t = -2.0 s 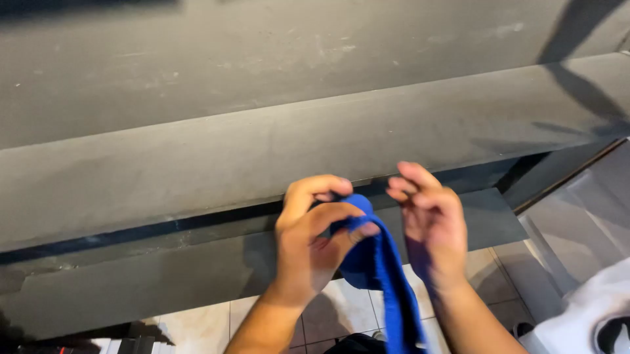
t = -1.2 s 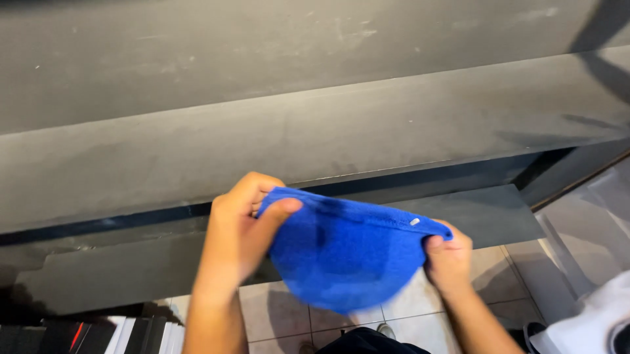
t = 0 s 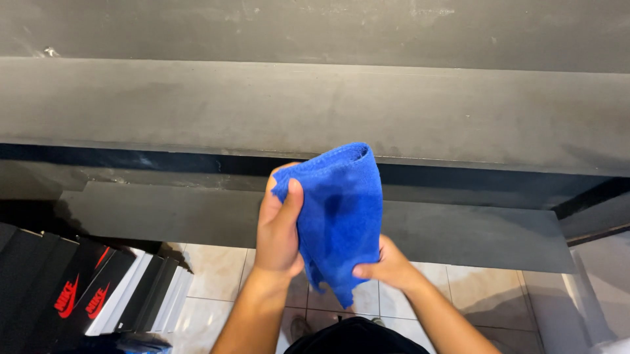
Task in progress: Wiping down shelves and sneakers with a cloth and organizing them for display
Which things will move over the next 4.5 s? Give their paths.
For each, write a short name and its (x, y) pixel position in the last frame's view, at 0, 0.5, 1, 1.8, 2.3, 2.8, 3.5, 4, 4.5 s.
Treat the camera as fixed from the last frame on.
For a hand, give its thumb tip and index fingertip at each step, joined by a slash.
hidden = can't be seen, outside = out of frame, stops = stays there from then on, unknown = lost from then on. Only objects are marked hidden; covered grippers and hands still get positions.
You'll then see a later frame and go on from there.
blue cloth: (337, 218) (373, 242) (389, 269) outside outside outside outside (439, 114) (298, 97)
left hand: (291, 182)/(302, 171) (383, 276)/(390, 276) (369, 246)/(364, 216) outside outside outside (563, 178)/(551, 169) (367, 147)/(363, 141) (256, 155)/(262, 153)
right hand: (356, 272)/(346, 244) (408, 244)/(376, 248) (416, 296)/(413, 259) outside outside outside outside (441, 168)/(424, 125) (295, 143)/(280, 108)

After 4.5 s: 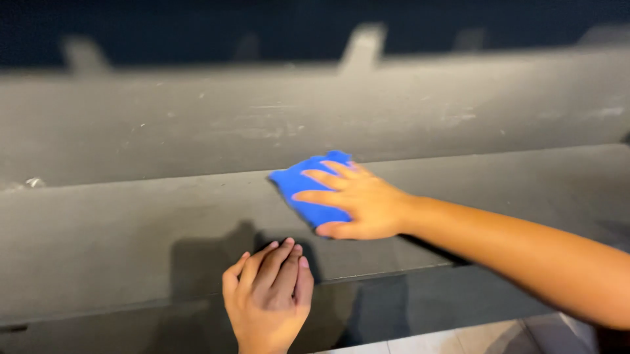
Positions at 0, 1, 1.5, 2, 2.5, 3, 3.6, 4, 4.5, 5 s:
blue cloth: (317, 187) (53, 250) outside outside outside (122, 247) (303, 227) (261, 223) (360, 217) (590, 198)
left hand: (297, 256)/(300, 251) (8, 332)/outside outside outside outside (89, 330)/(77, 277) (338, 275)/(341, 231) (280, 271)/(294, 229) (380, 259)/(393, 221) (624, 239)/(617, 205)
right hand: (322, 232)/(299, 198) (85, 289)/(41, 267) outside outside outside (118, 311)/(122, 242) (361, 306)/(352, 272) (430, 294)/(427, 261) (486, 305)/(475, 284) outside

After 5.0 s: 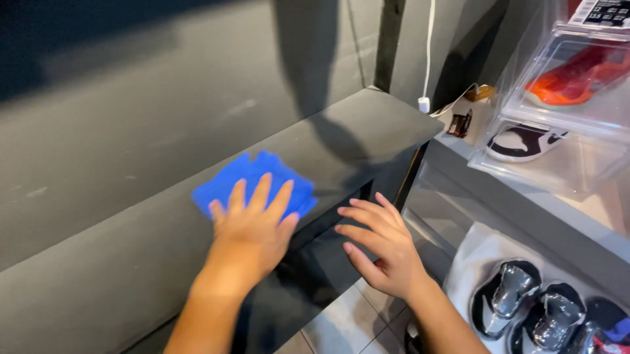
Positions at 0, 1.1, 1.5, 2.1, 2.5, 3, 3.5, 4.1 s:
blue cloth: (254, 193) (409, 290) (353, 298) (352, 240) (330, 257) (340, 265) (340, 258) (333, 236)
left hand: (293, 219)/(287, 185) (374, 282)/(368, 277) (335, 300)/(328, 275) (327, 322)/(307, 303) (330, 324)/(309, 307) (326, 325)/(307, 309) (318, 326)/(297, 307) outside/(250, 344)
right hand: (347, 243)/(339, 233) (410, 298)/(411, 276) (351, 311)/(351, 303) (354, 271)/(346, 251) (336, 282)/(323, 268) (351, 288)/(350, 277) (342, 284)/(329, 267) (333, 256)/(321, 240)

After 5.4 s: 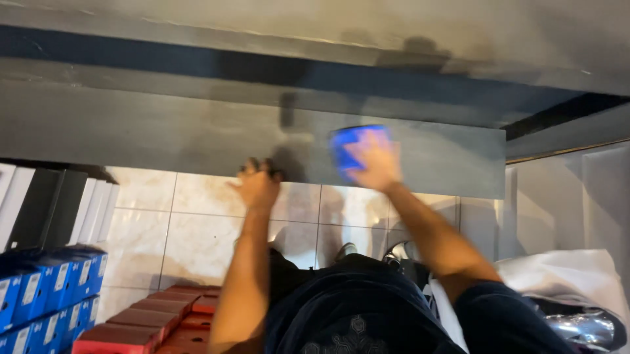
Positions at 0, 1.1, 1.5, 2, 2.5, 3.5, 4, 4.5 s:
blue cloth: (359, 151) (214, 112) (283, 120) (96, 79) outside outside (95, 98) (238, 187)
left hand: (280, 176)/(265, 162) (199, 179)/(192, 154) (156, 171)/(150, 155) (69, 126)/(52, 113) (28, 126)/(12, 110) (42, 126)/(39, 113) (108, 108)/(98, 86) (243, 191)/(249, 182)
right hand: (349, 172)/(346, 144) (208, 132)/(193, 106) (289, 148)/(266, 121) (114, 107)/(76, 89) outside outside (123, 122)/(121, 97) (233, 182)/(249, 186)

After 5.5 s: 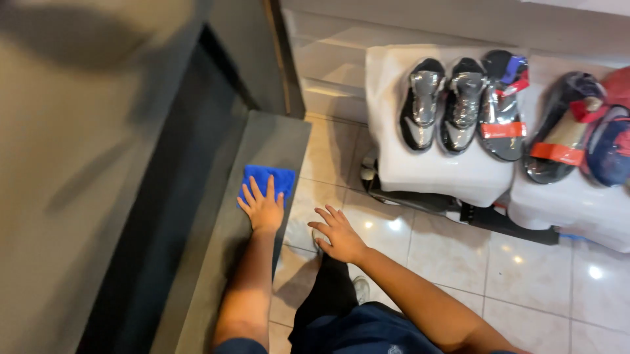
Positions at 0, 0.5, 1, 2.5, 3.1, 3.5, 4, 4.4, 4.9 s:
blue cloth: (268, 186) (310, 110) (303, 154) outside hidden hidden hidden hidden hidden
left hand: (281, 196)/(271, 177) (308, 112)/(305, 101) (264, 195)/(251, 180) outside unknown
right hand: (318, 241)/(309, 225) (359, 147)/(357, 139) (315, 153)/(316, 148) outside unknown

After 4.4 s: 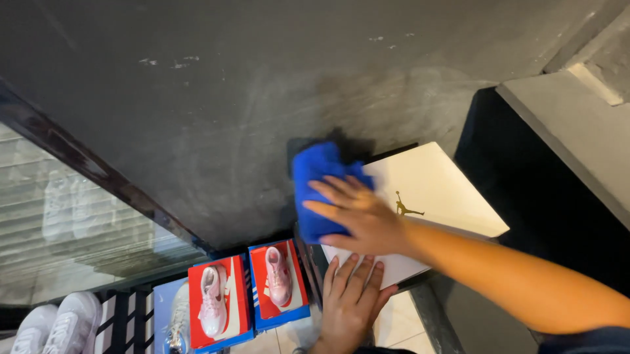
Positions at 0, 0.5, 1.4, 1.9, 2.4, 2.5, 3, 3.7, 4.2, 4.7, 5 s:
blue cloth: (328, 192) (396, 230) (458, 166) (495, 200) (446, 260) (483, 244) outside (309, 266) (340, 269) (315, 234) (293, 275)
left hand: (397, 286)/(381, 268) (365, 317)/(354, 277) (380, 217)/(369, 185) (374, 204)/(363, 174) (383, 219)/(372, 188) (384, 225)/(369, 194) (390, 222)/(376, 191) (319, 274)/(308, 255) (348, 268)/(332, 256) (319, 226)/(318, 211) (281, 272)/(278, 249)
right hand: (322, 238)/(308, 203) (418, 283)/(388, 253) (447, 196)/(442, 167) (499, 195)/(479, 196) (423, 260)/(440, 255) (464, 236)/(492, 233) outside (479, 211)/(492, 164) (462, 204)/(461, 162) (461, 208)/(462, 170) (541, 151)/(500, 136)

